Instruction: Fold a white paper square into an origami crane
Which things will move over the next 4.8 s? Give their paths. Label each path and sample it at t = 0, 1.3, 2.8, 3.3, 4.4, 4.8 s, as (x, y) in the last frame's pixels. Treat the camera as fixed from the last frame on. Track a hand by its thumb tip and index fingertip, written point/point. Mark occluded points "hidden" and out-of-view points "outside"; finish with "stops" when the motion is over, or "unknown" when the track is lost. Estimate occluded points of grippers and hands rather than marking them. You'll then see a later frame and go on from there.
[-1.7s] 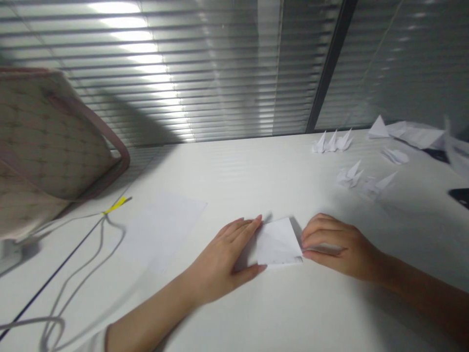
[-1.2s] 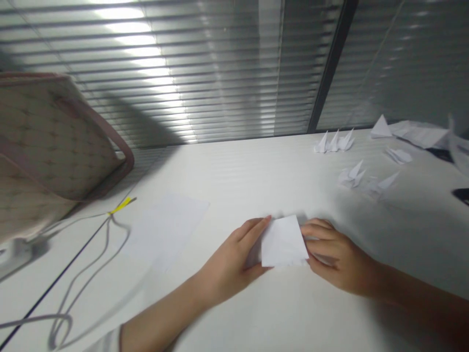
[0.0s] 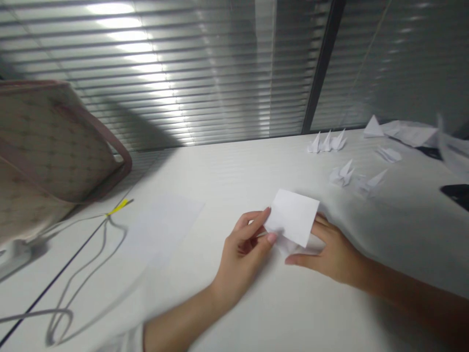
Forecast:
folded white origami paper: (292, 221) (284, 235) (284, 231) (282, 230) (272, 221) (253, 226)
left hand: (276, 235)/(276, 212) (279, 243)/(278, 221) (280, 248)/(272, 215) (286, 255)/(274, 213) (286, 249)/(276, 234) (291, 251)/(284, 240)
right hand: (289, 251)/(286, 228) (294, 235)/(286, 237) (292, 249)/(284, 237) (290, 253)/(285, 245) (288, 243)/(297, 224) (287, 242)/(281, 233)

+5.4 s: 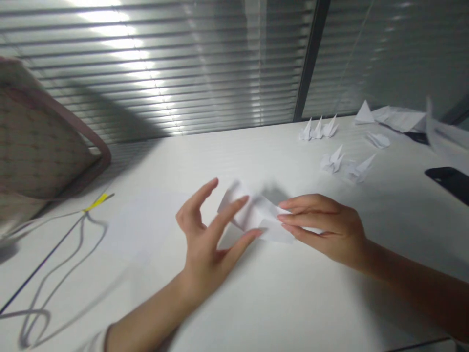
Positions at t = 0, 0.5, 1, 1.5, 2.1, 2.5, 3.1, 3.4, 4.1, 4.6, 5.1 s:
folded white origami paper: (256, 214) (255, 226) (259, 227) (261, 227) (262, 231) (266, 253) (267, 265) (267, 269) (275, 283) (294, 293) (274, 242)
left hand: (256, 231)/(240, 201) (249, 236)/(260, 237) (244, 230)/(252, 232) (247, 231)/(252, 234) (258, 243)/(264, 240) (258, 253)/(257, 247) (264, 254)/(266, 250) (269, 264)/(272, 249) (282, 270)/(273, 273) (262, 255)/(249, 259) (253, 265)/(253, 236)
right hand: (288, 227)/(277, 226) (284, 232)/(280, 235) (285, 227)/(283, 223) (284, 231)/(280, 220) (282, 240)/(277, 241) (286, 233)/(285, 239) (284, 251)/(276, 254) (289, 245)/(277, 252) (282, 264)/(281, 273) (297, 244)/(298, 250) (286, 225)/(287, 226)

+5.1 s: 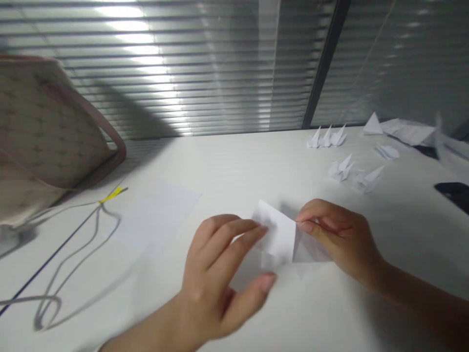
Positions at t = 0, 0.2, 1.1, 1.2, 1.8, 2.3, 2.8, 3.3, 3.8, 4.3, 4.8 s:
folded white origami paper: (286, 242) (286, 256) (282, 278) (281, 280) (273, 218) (260, 199) (277, 214) (281, 216) (278, 228) (286, 232) (287, 225)
left hand: (267, 261)/(267, 234) (289, 275)/(289, 236) (274, 234)/(283, 253) (271, 234)/(282, 253) (259, 217)/(270, 237) (251, 209)/(259, 214) (268, 228)/(274, 232) (282, 242)/(284, 254) (282, 242)/(281, 259) (279, 243)/(279, 265) (272, 240)/(268, 215)
right hand: (297, 226)/(298, 228) (293, 251)/(288, 253) (295, 226)/(294, 234) (293, 227)/(292, 235) (298, 230)/(304, 210) (286, 238)/(287, 212) (295, 223)/(295, 214) (291, 220)/(304, 211) (292, 230)/(293, 212) (299, 232)/(295, 236) (290, 237)/(288, 245)

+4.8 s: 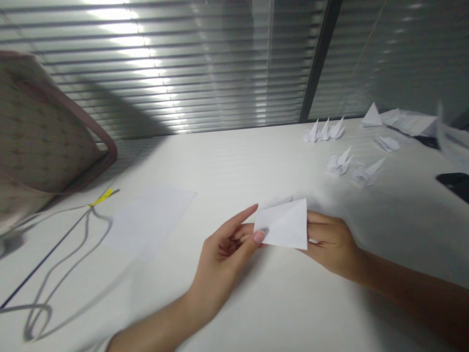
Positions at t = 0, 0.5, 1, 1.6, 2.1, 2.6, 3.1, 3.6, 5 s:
folded white origami paper: (284, 224) (274, 213) (276, 213) (276, 214) (271, 210) (278, 217) (277, 223) (270, 221) (265, 225)
left hand: (267, 241)/(263, 214) (254, 240)/(262, 221) (252, 235)/(259, 218) (256, 237)/(260, 218) (257, 239)/(266, 219) (260, 243)/(272, 226) (275, 248)/(279, 223) (269, 236)/(268, 213) (272, 238)/(269, 223)
right hand: (287, 237)/(284, 245) (286, 238)/(279, 225) (288, 236)/(284, 239) (286, 239)/(279, 233) (284, 226)/(274, 226) (287, 230)/(279, 234) (278, 242)/(275, 248) (286, 225)/(288, 226) (283, 229)/(275, 230)

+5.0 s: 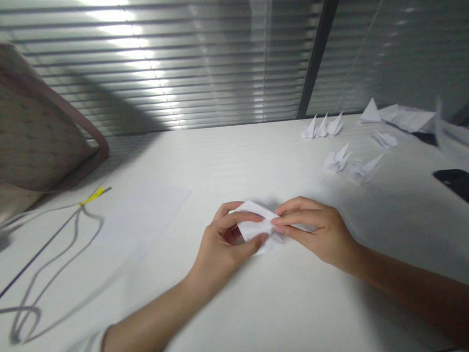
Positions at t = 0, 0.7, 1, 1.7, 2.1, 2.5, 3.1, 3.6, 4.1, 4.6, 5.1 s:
folded white origami paper: (260, 224) (259, 224) (260, 227) (272, 239) (272, 247) (272, 254) (259, 236) (269, 232) (264, 232) (271, 229) (273, 224)
left hand: (267, 236)/(264, 222) (261, 234)/(268, 235) (265, 239)/(272, 234) (260, 244)/(277, 239) (265, 244)/(279, 243) (269, 247)/(275, 254) (253, 232)/(257, 237) (256, 243)/(269, 211) (253, 238)/(241, 205) (255, 232)/(249, 208) (258, 242)/(251, 213)
right hand: (279, 227)/(271, 228) (280, 232)/(270, 235) (279, 234)/(271, 235) (280, 242)/(276, 246) (278, 242)/(276, 248) (278, 248)/(278, 252) (278, 248)/(273, 225) (289, 228)/(278, 223) (284, 236)/(274, 225) (292, 229)/(283, 232) (285, 241)/(273, 232)

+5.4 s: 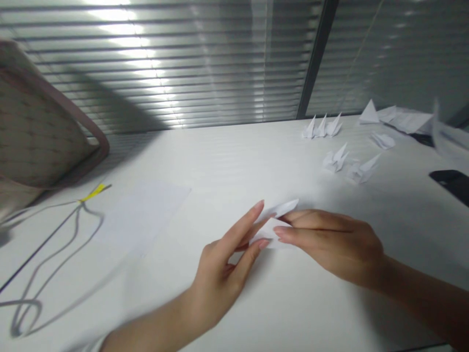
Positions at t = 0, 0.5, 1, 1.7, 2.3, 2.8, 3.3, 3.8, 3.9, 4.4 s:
folded white origami paper: (273, 223) (258, 198) (260, 198) (263, 223) (261, 218) (261, 221) (263, 239) (252, 241) (252, 237) (253, 234)
left hand: (261, 246)/(260, 207) (249, 238)/(246, 201) (253, 244)/(263, 207) (248, 230)/(257, 216) (241, 218)/(243, 212) (238, 219)/(238, 215) (251, 222)/(251, 225) (249, 219)/(250, 220) (252, 220)/(245, 210) (261, 225)/(255, 228)
right hand: (289, 243)/(274, 235) (280, 227)/(273, 217) (281, 225)/(272, 221) (274, 233)/(269, 223) (282, 219)/(277, 219) (284, 214)/(282, 221) (276, 228)/(272, 210) (269, 235)/(274, 236) (271, 232)/(273, 235) (272, 229)/(271, 224)

